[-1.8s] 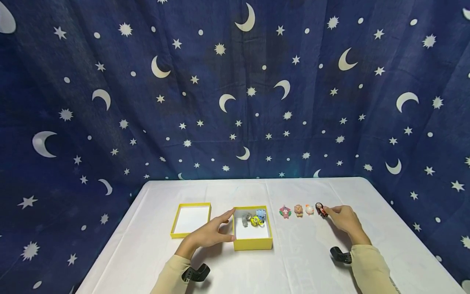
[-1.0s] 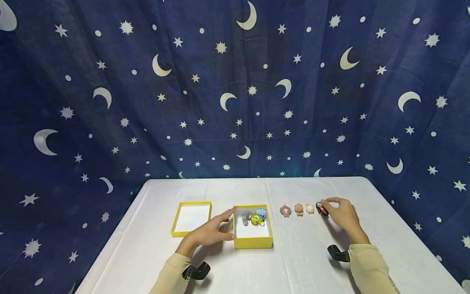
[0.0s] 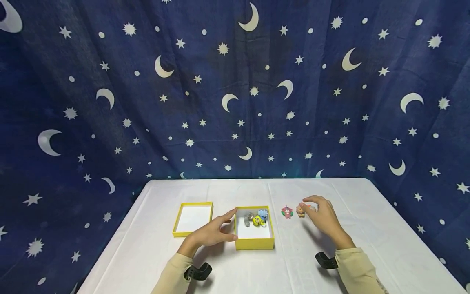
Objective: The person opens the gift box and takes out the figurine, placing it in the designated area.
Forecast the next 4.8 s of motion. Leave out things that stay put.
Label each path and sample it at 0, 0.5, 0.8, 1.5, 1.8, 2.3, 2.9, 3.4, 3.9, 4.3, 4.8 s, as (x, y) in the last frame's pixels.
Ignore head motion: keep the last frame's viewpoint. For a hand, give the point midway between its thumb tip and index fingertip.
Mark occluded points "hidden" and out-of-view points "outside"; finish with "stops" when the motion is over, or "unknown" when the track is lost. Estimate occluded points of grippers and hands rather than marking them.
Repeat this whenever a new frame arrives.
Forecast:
right hand: (305, 203) (292, 206) (284, 209) (268, 215) (262, 218) (258, 222) stops

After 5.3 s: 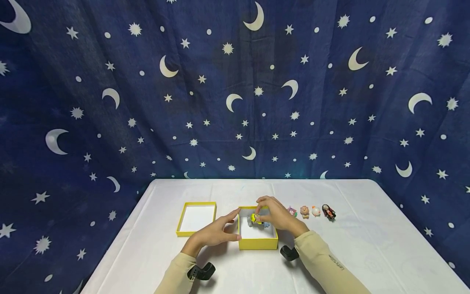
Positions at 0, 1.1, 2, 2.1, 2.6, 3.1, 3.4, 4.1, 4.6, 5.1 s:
yellow and blue minion figurine: (256, 219) (271, 212) (285, 210) (286, 210) (291, 212) (294, 217) (297, 225) (300, 227) (299, 227) (300, 223)
right hand: (258, 219) (272, 211) (287, 210) (288, 210) (292, 209) (296, 209) (295, 218) (303, 225) (300, 231) (297, 222)

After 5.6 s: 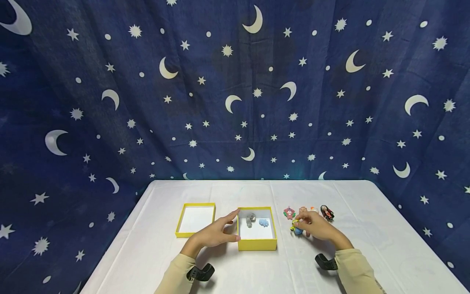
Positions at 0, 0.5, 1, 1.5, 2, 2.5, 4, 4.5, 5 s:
right hand: (296, 225) (295, 229) (299, 221) (294, 216) (282, 217) (275, 218) (262, 225) (266, 224) (267, 226)

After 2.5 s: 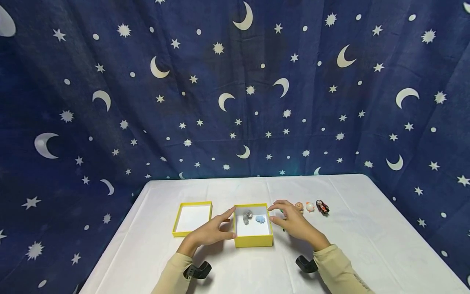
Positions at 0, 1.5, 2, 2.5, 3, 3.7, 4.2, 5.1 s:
small light blue figurine: (260, 219) (260, 219) (259, 219) (259, 219) (256, 216) (265, 208) (271, 201) (286, 202)
right hand: (270, 215) (258, 222) (261, 221) (263, 222) (260, 219) (267, 211) (272, 204) (289, 202)

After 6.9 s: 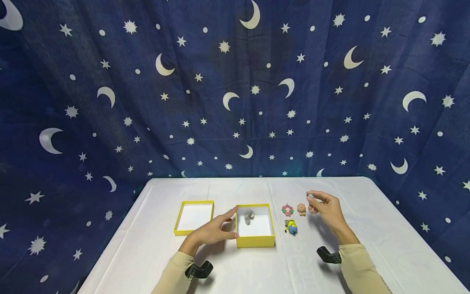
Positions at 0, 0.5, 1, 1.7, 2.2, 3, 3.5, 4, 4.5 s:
small light blue figurine: (310, 198) (312, 197) (311, 202) (310, 209) (308, 218) (306, 226) stops
right hand: (309, 196) (313, 197) (313, 202) (311, 211) (309, 221) (308, 228) (309, 228) (311, 218) (302, 207)

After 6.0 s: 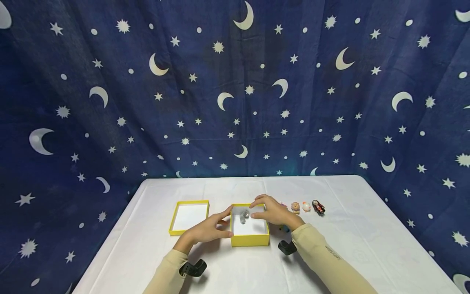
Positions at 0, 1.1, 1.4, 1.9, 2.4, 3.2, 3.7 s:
small gray and white figurine: (247, 214) (247, 216) (248, 217) (248, 217) (249, 215) (251, 210) (256, 206)

